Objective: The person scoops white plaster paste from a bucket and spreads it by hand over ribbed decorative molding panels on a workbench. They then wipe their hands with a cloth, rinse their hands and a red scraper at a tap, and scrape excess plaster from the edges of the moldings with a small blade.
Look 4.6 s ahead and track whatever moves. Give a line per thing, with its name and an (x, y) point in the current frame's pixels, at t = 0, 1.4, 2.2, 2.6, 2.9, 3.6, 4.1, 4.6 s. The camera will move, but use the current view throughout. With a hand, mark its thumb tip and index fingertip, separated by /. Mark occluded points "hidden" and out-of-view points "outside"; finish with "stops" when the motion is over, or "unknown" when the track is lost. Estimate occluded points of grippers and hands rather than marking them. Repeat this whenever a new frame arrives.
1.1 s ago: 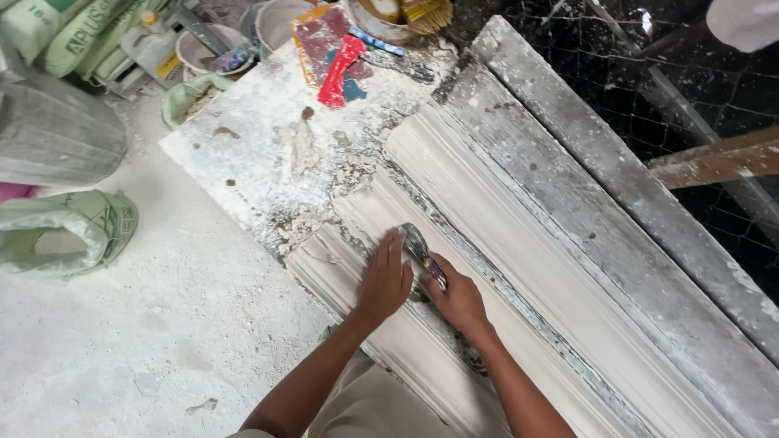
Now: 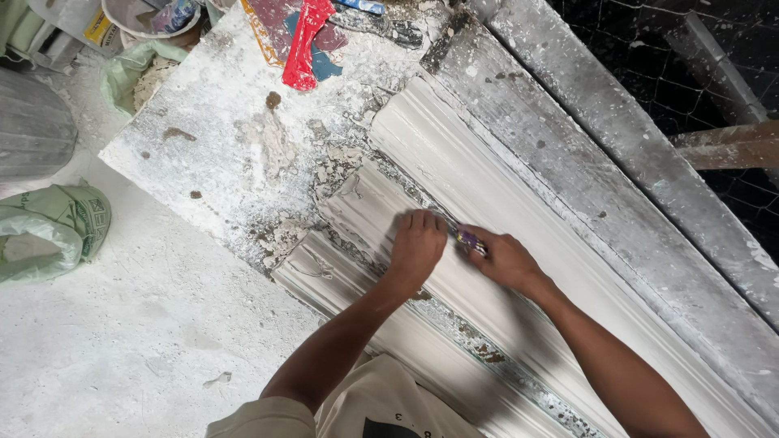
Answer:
small metal scraper with purple handle: (461, 236) (395, 192) (317, 322) (362, 207) (394, 191) (411, 197) (438, 223) (536, 316)
left hand: (428, 228)/(426, 215) (383, 211)/(368, 188) (327, 330)/(330, 332) (347, 222)/(348, 203) (374, 187)/(386, 177) (397, 175)/(415, 186) (428, 203)/(445, 210) (524, 299)/(532, 298)
right hand: (463, 250)/(456, 223) (399, 215)/(401, 187) (434, 321)/(431, 320) (485, 334)/(497, 319) (488, 345)/(510, 335) (486, 353)/(507, 342) (504, 378)/(524, 369) (495, 376)/(513, 371)

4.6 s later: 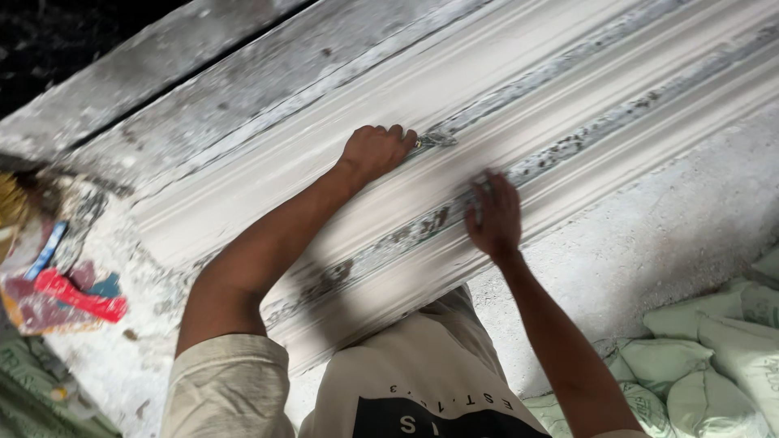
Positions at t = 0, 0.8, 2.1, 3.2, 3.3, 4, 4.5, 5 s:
small metal scraper with purple handle: (424, 141) (508, 86) outside outside outside outside outside outside
left hand: (399, 149)/(405, 137) (499, 91)/(496, 75) outside outside outside outside outside outside
right hand: (471, 204)/(475, 183) (644, 93)/(662, 68) outside outside outside outside outside outside

